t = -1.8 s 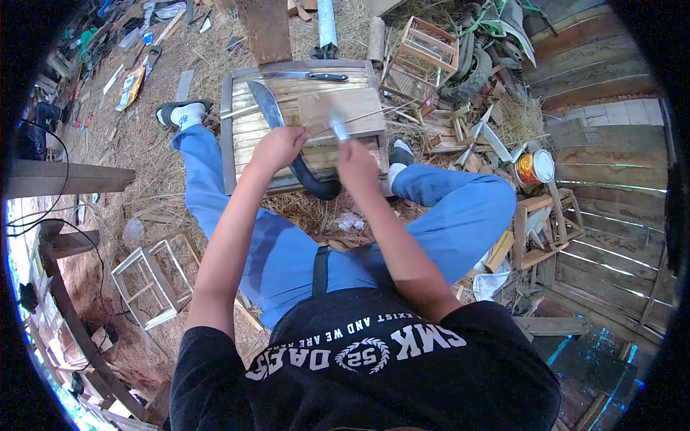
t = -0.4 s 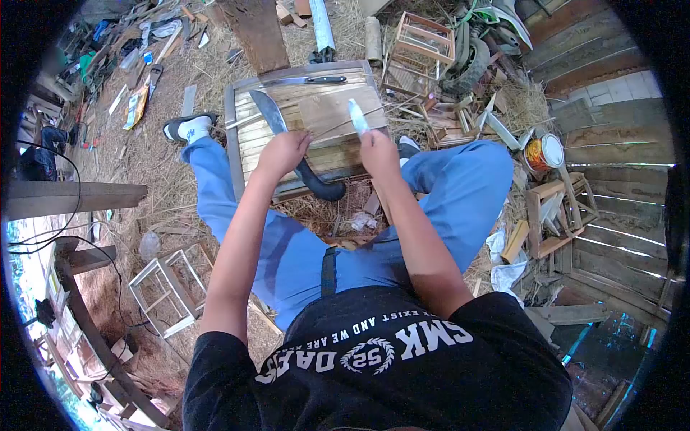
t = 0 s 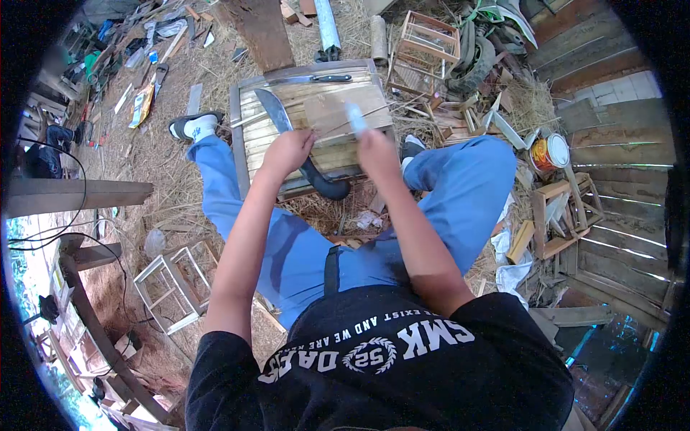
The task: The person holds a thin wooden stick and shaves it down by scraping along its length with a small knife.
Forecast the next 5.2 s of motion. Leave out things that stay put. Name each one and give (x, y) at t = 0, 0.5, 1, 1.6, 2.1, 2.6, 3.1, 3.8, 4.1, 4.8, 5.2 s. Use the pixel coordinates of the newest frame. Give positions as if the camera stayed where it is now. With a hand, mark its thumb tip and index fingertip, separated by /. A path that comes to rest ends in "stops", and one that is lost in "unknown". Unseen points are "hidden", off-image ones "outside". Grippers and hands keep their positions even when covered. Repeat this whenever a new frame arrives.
small knife with dark handle: (358, 122) (352, 124) (324, 138) (327, 136) (422, 111) (436, 88) (463, 102) (449, 105) (439, 101) (376, 129) (369, 130)
thin wooden stick: (347, 123) (350, 122) (351, 121) (355, 120) (357, 121) (366, 99) (404, 93) (385, 57) (383, 75) (374, 105) (358, 117)
machete with curved black handle: (286, 128) (286, 128) (286, 128) (286, 128) (286, 128) (286, 128) (286, 128) (286, 128) (286, 128) (286, 128) (289, 143)
left hand: (315, 136)/(309, 140) (316, 137)/(309, 143) (316, 136)/(308, 142) (316, 137)/(307, 142) (316, 139)/(307, 146) (312, 105)/(305, 104) (354, 79)/(355, 71) (405, 70)/(416, 76) (384, 89)/(390, 97) (361, 139)/(365, 148) (338, 154)/(336, 160)
right hand: (361, 135)/(362, 140) (358, 134)/(358, 143) (336, 149)/(341, 156) (340, 144)/(344, 151) (419, 119)/(419, 128) (426, 104)/(426, 109) (449, 115)/(449, 119) (435, 119)/(434, 120) (440, 117)/(427, 123) (390, 140)/(394, 135) (383, 142)/(387, 135)

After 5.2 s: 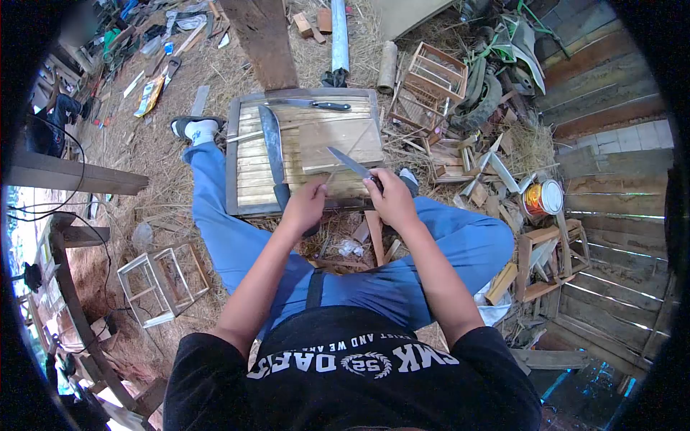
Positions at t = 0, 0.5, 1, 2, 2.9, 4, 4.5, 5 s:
small knife with dark handle: (356, 167) (343, 168) (354, 158) (359, 167) (359, 165) (373, 147) (351, 170) (349, 172)
left hand: (323, 187)/(321, 191) (329, 181)/(328, 189) (333, 177)/(333, 184) (332, 185)/(330, 190) (336, 182)/(338, 191) (328, 188)/(330, 197) stops
right hand: (367, 182)/(373, 174) (356, 183)/(361, 176) (368, 174)/(379, 177) (370, 177)/(381, 180) (369, 177)/(380, 180) (381, 159)/(392, 165) (360, 180)/(374, 182) (362, 179)/(376, 182)

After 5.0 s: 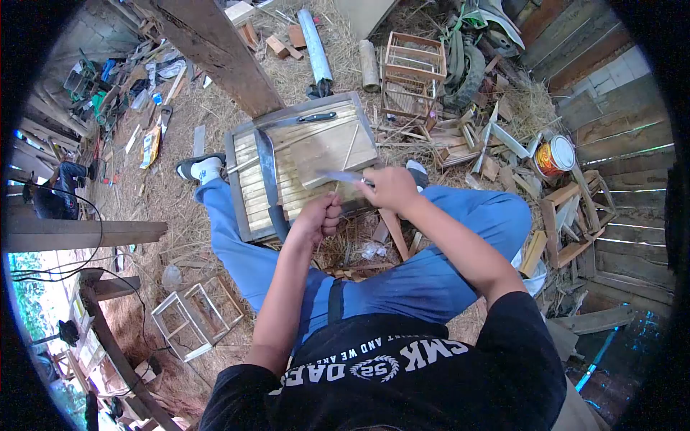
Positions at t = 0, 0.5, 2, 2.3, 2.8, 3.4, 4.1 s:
small knife with dark handle: (346, 177) (354, 162) (346, 177) (354, 167) (367, 144) (367, 144) (353, 161)
right hand: (360, 180)/(375, 179) (366, 167)/(381, 168) (362, 174)/(376, 174) (370, 164)/(383, 167) (377, 152)/(390, 157) (373, 154)/(387, 157) (362, 168)/(377, 173)

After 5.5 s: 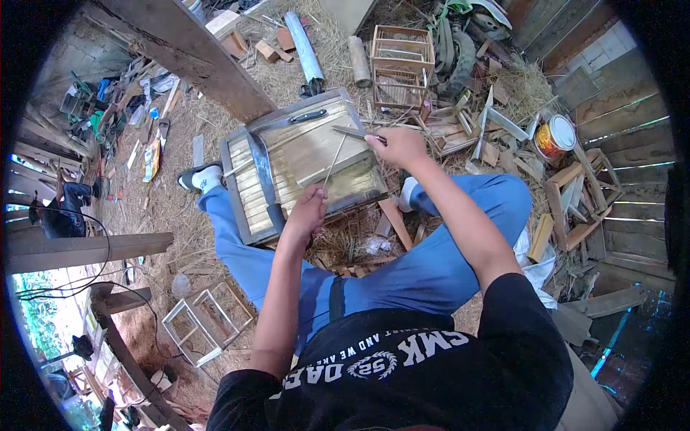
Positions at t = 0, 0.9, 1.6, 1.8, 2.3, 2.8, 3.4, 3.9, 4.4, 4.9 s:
small knife with dark handle: (357, 134) (341, 161) (353, 147) (338, 173) (339, 171) (341, 167) (342, 171) (344, 160) (355, 143) (366, 128)
right hand: (367, 144)/(379, 148) (352, 168)/(369, 167) (363, 154)/(380, 161) (349, 181)/(367, 180) (352, 178)/(370, 178) (351, 172)/(370, 173) (353, 178)/(370, 177) (356, 167)/(373, 169) (363, 151)/(379, 156) (374, 136)/(392, 143)

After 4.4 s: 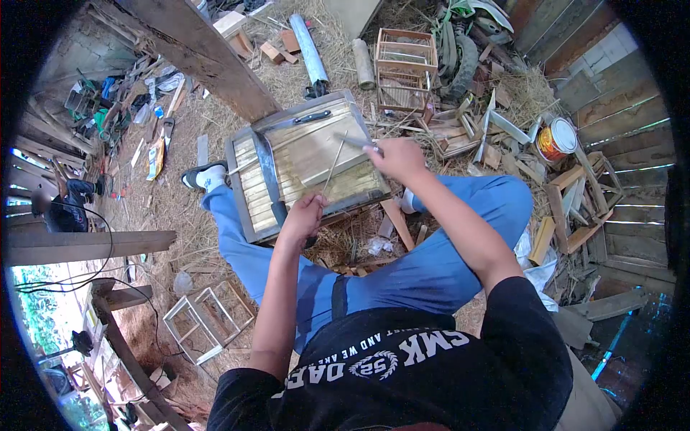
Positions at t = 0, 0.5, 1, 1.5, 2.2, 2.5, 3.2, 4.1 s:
small knife with dark handle: (359, 143) (370, 129) (353, 38) (362, 16) (338, 68) (336, 73) (335, 81) (367, 31)
thin wooden stick: (335, 163) (334, 165) (336, 120) (341, 126) (346, 76) (343, 81) (338, 92) (340, 95)
left hand: (320, 196)/(326, 203) (319, 197)/(324, 206) (325, 169)/(337, 179) (333, 105)/(348, 110) (343, 66)/(352, 76) (341, 71)/(351, 83) (338, 77)/(347, 86) (340, 80)/(350, 91)
right hand: (366, 151)/(382, 156) (378, 136)/(395, 144) (346, 64)/(353, 75) (356, 48)/(356, 53) (364, 74)/(375, 75) (361, 80)/(372, 77) (361, 87)/(372, 83) (366, 52)/(365, 70)

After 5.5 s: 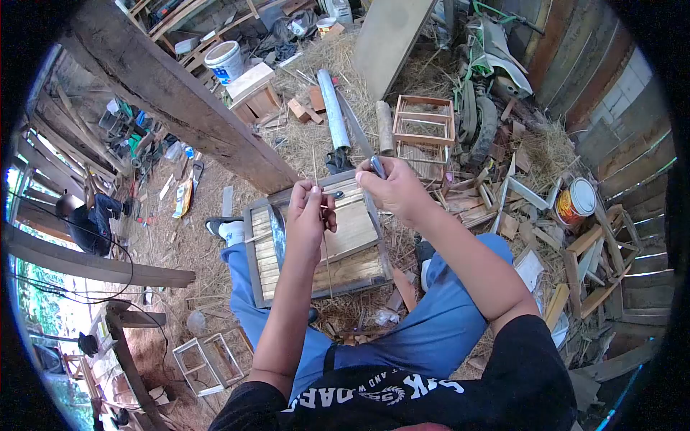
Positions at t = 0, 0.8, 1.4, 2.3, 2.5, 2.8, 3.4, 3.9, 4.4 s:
small knife with dark handle: (361, 138) (328, 194) (340, 172) (326, 203) (329, 204) (364, 146) (379, 126) (329, 210) (340, 183)
left hand: (317, 184)/(322, 187) (329, 193)/(337, 192) (329, 201)/(340, 206) (329, 206)/(336, 213) (326, 207)/(334, 212) (326, 214)/(336, 221) (334, 218)/(345, 226) (334, 211)/(341, 220) (330, 215)/(342, 222)
right hand: (355, 176)/(357, 178) (349, 203)/(354, 192) (358, 186)/(367, 179) (347, 212)/(365, 202) (351, 213)/(365, 199) (377, 162)/(390, 169) (391, 142)/(404, 153) (352, 217)/(369, 208) (361, 196)/(377, 193)

